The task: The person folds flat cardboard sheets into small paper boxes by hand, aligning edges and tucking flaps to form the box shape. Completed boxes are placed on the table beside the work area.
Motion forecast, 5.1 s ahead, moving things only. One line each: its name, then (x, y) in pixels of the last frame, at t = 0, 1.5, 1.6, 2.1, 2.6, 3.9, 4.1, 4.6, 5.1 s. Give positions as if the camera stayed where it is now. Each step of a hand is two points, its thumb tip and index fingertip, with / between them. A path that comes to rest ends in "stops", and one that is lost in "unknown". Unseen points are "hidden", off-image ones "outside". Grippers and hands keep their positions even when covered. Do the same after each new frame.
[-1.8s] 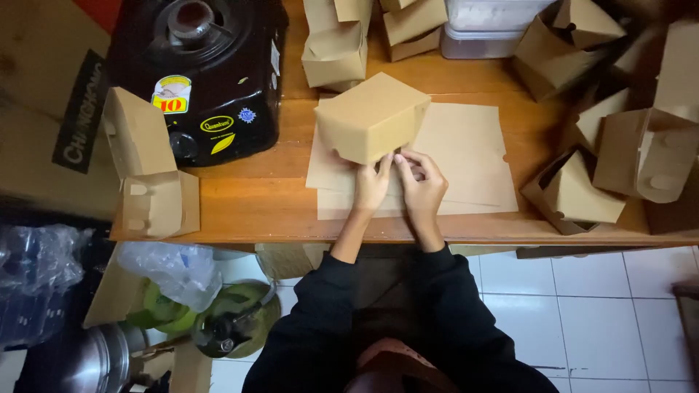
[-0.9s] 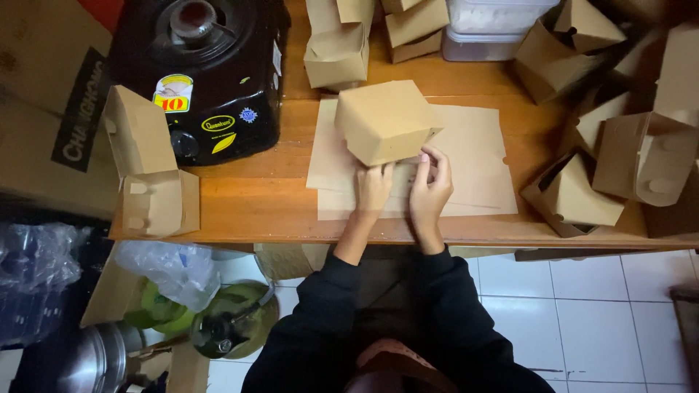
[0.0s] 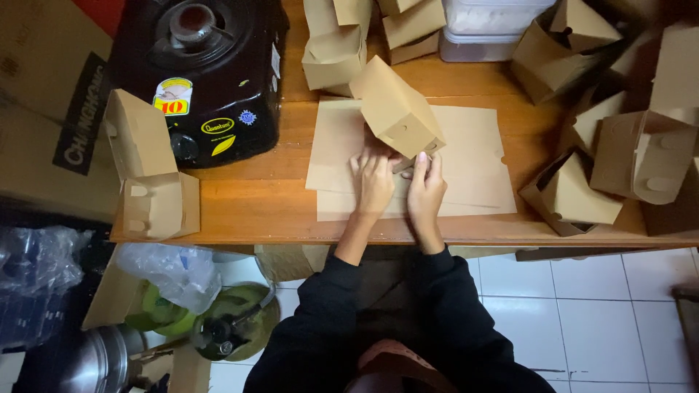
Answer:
brown cardboard clamshell box: (400, 122) (401, 157) (400, 157) (399, 170) (404, 178) (395, 172) (395, 175) (423, 153) (425, 140)
left hand: (394, 161)/(390, 164) (384, 91)/(398, 80) (385, 93)/(397, 79) (409, 118)/(403, 113) (403, 115)/(410, 117) (385, 104)/(390, 120) (401, 102)/(403, 112) (410, 156)/(398, 134) (399, 131)/(391, 124)
right hand: (424, 156)/(427, 147) (467, 107)/(438, 91) (461, 102)/(439, 96) (423, 123)/(428, 131) (426, 112)/(418, 100) (426, 114)/(422, 111) (415, 119)/(412, 118) (478, 98)/(471, 96) (447, 135)/(439, 131)

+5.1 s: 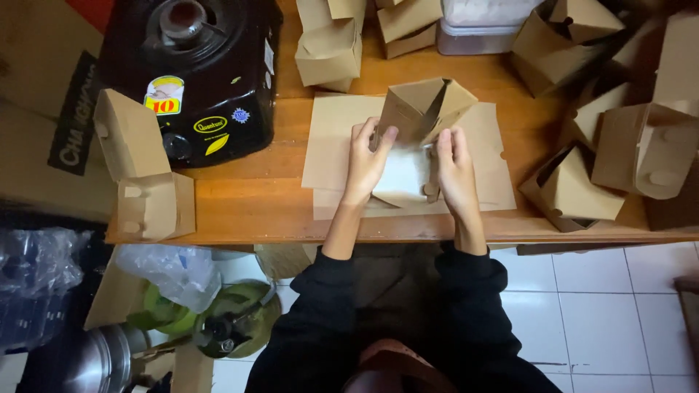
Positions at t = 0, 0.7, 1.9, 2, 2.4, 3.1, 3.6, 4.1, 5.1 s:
brown cardboard clamshell box: (421, 140) (431, 145) (206, 160) (205, 162) (207, 160) (219, 157) stops
left hand: (395, 129)/(388, 122) (400, 142)/(392, 119) (196, 168)/(182, 165) (193, 169)/(181, 166) (185, 177)/(178, 171) (207, 191)/(191, 178) (360, 164)/(352, 145) (398, 195)/(393, 157) (394, 212)/(393, 191)
right hand: (444, 132)/(437, 129) (456, 149)/(502, 119) (223, 186)/(237, 154) (222, 184)/(238, 154) (227, 177)/(243, 147) (250, 173)/(240, 148) (398, 152)/(390, 128) (428, 205)/(432, 167) (442, 208)/(441, 184)

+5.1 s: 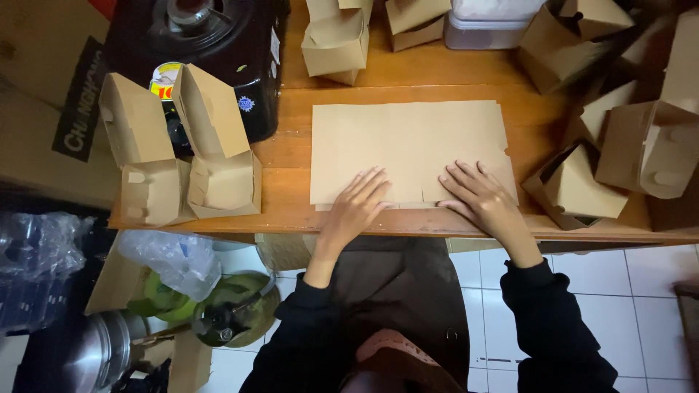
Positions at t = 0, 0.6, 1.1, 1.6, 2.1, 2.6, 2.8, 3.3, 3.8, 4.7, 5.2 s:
die-cut brown cardboard box sheet: (408, 153) (406, 148) (407, 145) (404, 139) (407, 138) (404, 138) stops
left hand: (392, 206)/(391, 185) (375, 195)/(379, 182) (381, 179)/(380, 179) (384, 142)/(374, 142) (384, 133)/(367, 126) (399, 165)/(390, 135) (393, 160)/(388, 148) (392, 167)/(390, 148) (391, 155)/(390, 136) (330, 194)/(322, 134) (336, 154)/(319, 131)
right hand: (440, 203)/(440, 179) (433, 199)/(433, 177) (442, 185)/(442, 175) (435, 148)/(458, 146) (395, 198)/(399, 168) (397, 160)/(406, 165) (397, 149)/(407, 152) (402, 167)/(402, 154) (404, 162)/(403, 146) (416, 150)/(428, 143) (438, 158)/(460, 125)

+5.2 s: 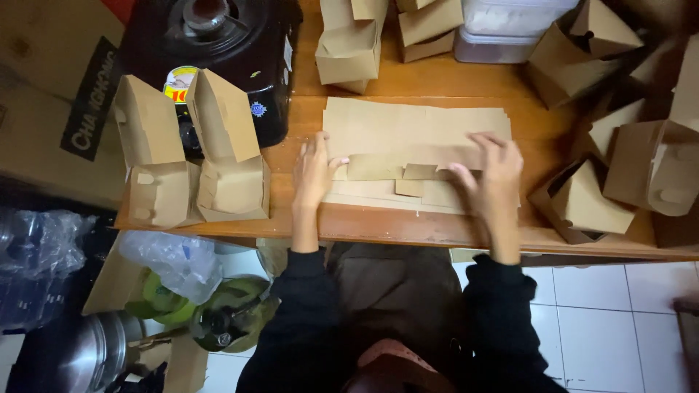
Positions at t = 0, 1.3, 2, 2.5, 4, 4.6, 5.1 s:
die-cut brown cardboard box sheet: (416, 143) (393, 145) (391, 193) (413, 175) (399, 153) (417, 148) (416, 146)
left hand: (346, 160)/(330, 137) (435, 167)/(435, 150) (309, 229)/(354, 179) (355, 210)/(371, 192) (433, 175)/(425, 144) (403, 201)/(403, 181) (408, 161)/(398, 146)
right hand: (448, 167)/(471, 135) (437, 192)/(436, 150) (459, 147)/(464, 144) (501, 201)/(479, 189) (466, 168)/(489, 152) (456, 161)/(461, 160) (409, 178)/(407, 162)

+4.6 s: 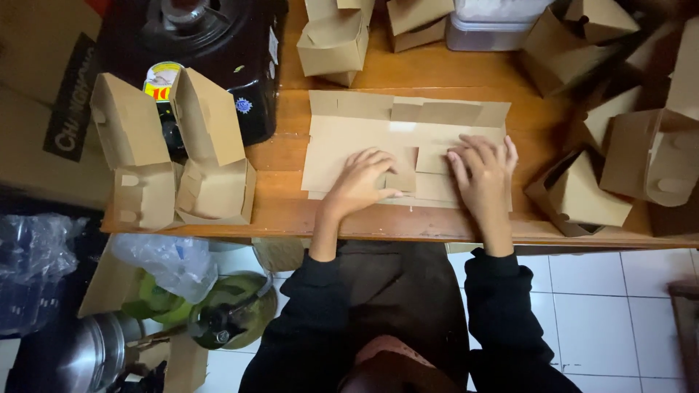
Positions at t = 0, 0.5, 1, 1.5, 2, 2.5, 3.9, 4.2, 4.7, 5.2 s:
die-cut brown cardboard box sheet: (408, 142) (407, 140) (408, 137) (413, 142) (422, 134) (424, 136) (413, 127) stops
left hand: (396, 196)/(396, 176) (400, 155)/(390, 140) (371, 182)/(369, 174) (383, 158)/(379, 151) (356, 209)/(354, 157) (352, 153)/(346, 148) (400, 170)/(392, 175) (394, 166)/(389, 176) stops
right hand: (450, 155)/(455, 153) (401, 173)/(399, 157) (402, 173)/(402, 156) (410, 182)/(419, 157) (395, 175)/(396, 151) (397, 170)/(398, 143) (409, 189)/(412, 192) (402, 185)/(404, 191) stops

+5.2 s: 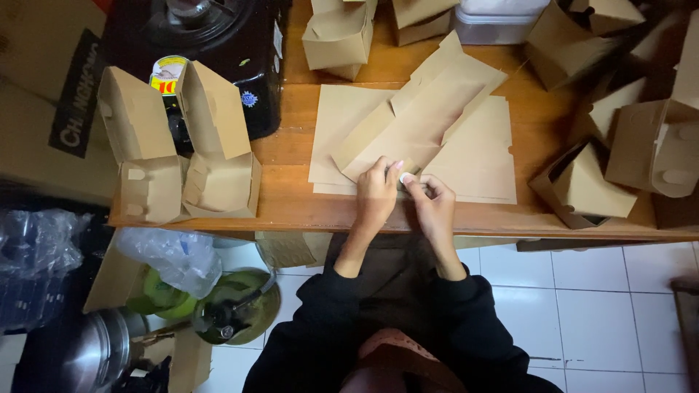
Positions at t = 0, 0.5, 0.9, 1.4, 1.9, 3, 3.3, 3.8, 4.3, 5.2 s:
die-cut brown cardboard box sheet: (417, 119) (419, 121) (421, 122) (419, 121) (409, 117) (412, 118) (415, 121) (427, 129) (426, 138) (383, 171)
left hand: (399, 163)/(395, 172) (391, 177)/(396, 175) (393, 177)/(395, 168) (393, 178)/(405, 173) (395, 183)/(402, 172) (406, 179)/(393, 177) (410, 187)/(402, 180) (415, 188)/(406, 188) (434, 217)/(429, 210) (445, 218)/(442, 218)
right hand: (404, 179)/(408, 187) (401, 184)/(404, 184) (403, 178)/(402, 178) (405, 180)/(405, 179) (399, 177)/(401, 173) (407, 171)/(415, 171) (407, 177)/(418, 177) (418, 178)/(435, 145) (445, 184)/(460, 160) (465, 123)/(453, 113)

